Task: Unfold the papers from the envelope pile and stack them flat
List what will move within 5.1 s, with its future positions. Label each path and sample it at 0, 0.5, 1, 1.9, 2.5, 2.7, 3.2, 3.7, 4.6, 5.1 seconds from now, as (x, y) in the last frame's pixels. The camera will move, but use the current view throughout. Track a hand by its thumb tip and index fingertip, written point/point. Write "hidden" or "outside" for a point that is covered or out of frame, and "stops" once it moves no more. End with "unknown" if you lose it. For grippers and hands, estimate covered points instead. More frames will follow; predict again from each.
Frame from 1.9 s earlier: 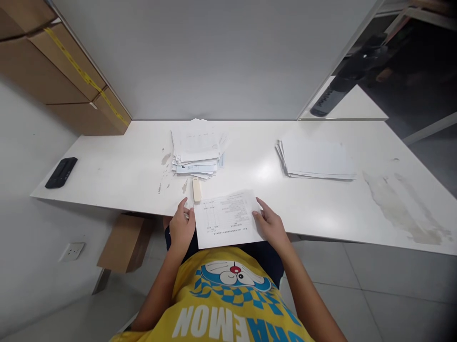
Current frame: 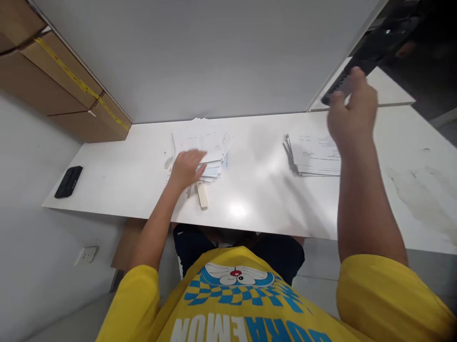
cream stapler: (202, 196) (202, 196) (202, 196) (202, 196) (202, 196) (202, 196) (202, 196) (202, 196) (195, 189) (196, 188)
printed forms with bold black marks: (198, 147) (229, 184) (246, 180) (255, 204) (259, 208) (259, 212) (278, 219) (238, 231) (237, 220) (281, 188)
left hand: (204, 170)/(205, 157) (213, 190)/(227, 189) (193, 162)/(194, 166) (223, 216)/(223, 215) (229, 210)/(226, 199) (227, 207)/(224, 200) (235, 214)/(234, 210) (183, 205)/(188, 204) (204, 208)/(209, 193) (205, 207)/(208, 192)

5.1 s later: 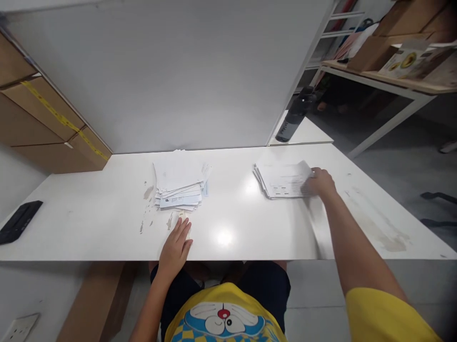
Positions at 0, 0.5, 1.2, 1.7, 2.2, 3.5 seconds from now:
cream stapler: (180, 219) (183, 235) stops
printed forms with bold black marks: (259, 214) (291, 182) stops
blank-backed white papers: hidden hidden (208, 187) (240, 216) (240, 228) (217, 265)
left hand: (190, 239)/(193, 222) (183, 211)/(186, 198) (201, 208)/(202, 205) (214, 238)/(215, 242) (211, 239)/(211, 230) (182, 258)/(177, 243)

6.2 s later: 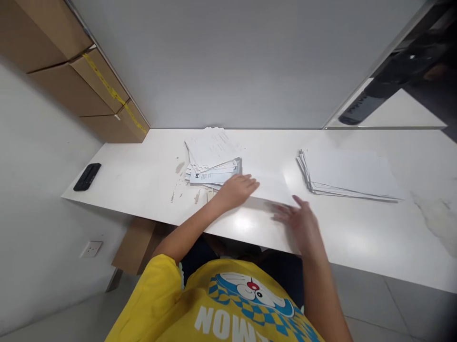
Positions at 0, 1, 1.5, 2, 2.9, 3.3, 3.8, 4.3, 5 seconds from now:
white papers with faint text: (268, 185) (300, 226) (277, 228) (279, 234) (278, 217) (285, 222) (281, 225) (246, 235) (248, 233)
left hand: (247, 191)/(259, 189) (243, 199)/(242, 202) (249, 239)/(257, 246) (247, 244)/(241, 222) (247, 212)/(243, 206) (243, 208)/(244, 205) (236, 216)/(236, 214) (202, 228)/(202, 222) (208, 219)/(216, 216)
right hand: (296, 200)/(289, 193) (308, 257)/(315, 243) (288, 268)/(274, 251) (279, 255)/(275, 240) (305, 231)/(304, 222) (318, 233)/(317, 224) (311, 240)/(303, 229) (270, 235)/(263, 230) (274, 231)/(267, 226)

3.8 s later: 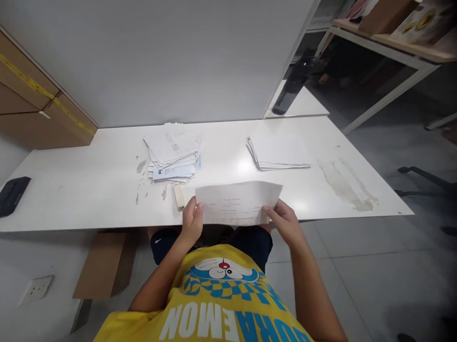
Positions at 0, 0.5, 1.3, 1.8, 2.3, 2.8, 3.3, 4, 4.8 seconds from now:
white papers with faint text: (237, 202) (214, 220) (215, 218) (238, 193) (260, 171) (279, 151) stops
white papers with stamped slip: hidden hidden hidden hidden hidden hidden (190, 154) (223, 181) (228, 192)
left hand: (200, 203)/(201, 202) (172, 225)/(172, 219) (177, 215)/(185, 210) (177, 212)/(178, 202) (177, 214)/(177, 204) (153, 196)/(155, 189) (183, 166)/(191, 161) (182, 162)/(183, 163) (183, 172)/(187, 172)
right hand: (261, 209)/(255, 202) (233, 214)/(228, 212) (235, 210)/(230, 208) unknown

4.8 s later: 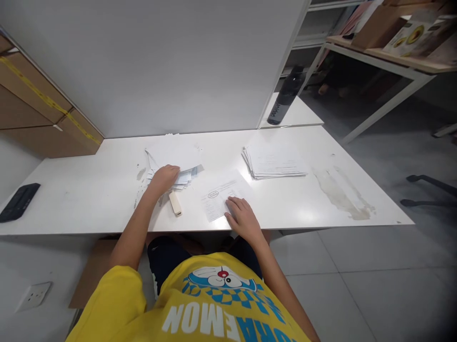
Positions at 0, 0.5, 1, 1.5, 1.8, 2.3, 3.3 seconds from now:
white papers with stamped slip: (223, 199) (222, 213) (230, 216) (234, 224) (229, 220) (223, 209) (201, 232)
left hand: (180, 179)/(185, 179) (193, 218)/(202, 219) (203, 234)/(215, 223) (199, 220)/(201, 218) (197, 219)/(197, 216) (195, 212)/(196, 205) (163, 218)/(163, 208)
right hand: (228, 213)/(225, 203) (257, 218)/(247, 215) (234, 239)/(228, 232) (255, 216)/(255, 204) (256, 213)/(256, 207) (247, 210)/(248, 205) (235, 225)/(233, 225)

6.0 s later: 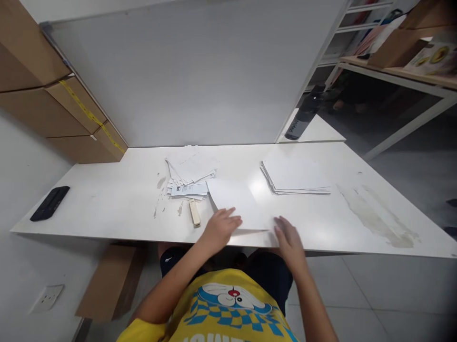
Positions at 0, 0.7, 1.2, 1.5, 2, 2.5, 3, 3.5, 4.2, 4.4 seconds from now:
white papers with oval-stamped receipt: (238, 204) (269, 220) (277, 221) (292, 223) (292, 199) (248, 233) (258, 239) (250, 231) (239, 231) (239, 233)
small white paper sheets: hidden (233, 211) (237, 211) (246, 215) (189, 159) (193, 163) stops
left hand: (231, 227)/(244, 225) (236, 247)/(248, 235) (237, 246)/(250, 236) (237, 245)/(253, 236) (164, 170)/(165, 164) (185, 186)/(181, 172) (248, 267)/(257, 249) (233, 245)/(254, 238) (220, 239)/(233, 224) (219, 239)/(231, 224)
right hand: (274, 225)/(274, 214) (266, 253)/(264, 233) (263, 253)/(253, 237) (280, 256)/(269, 243) (327, 239)/(323, 236) (275, 223)/(275, 224) (283, 217)/(276, 212) (282, 221)/(280, 210) (273, 235)/(268, 223) (281, 240)/(281, 232)

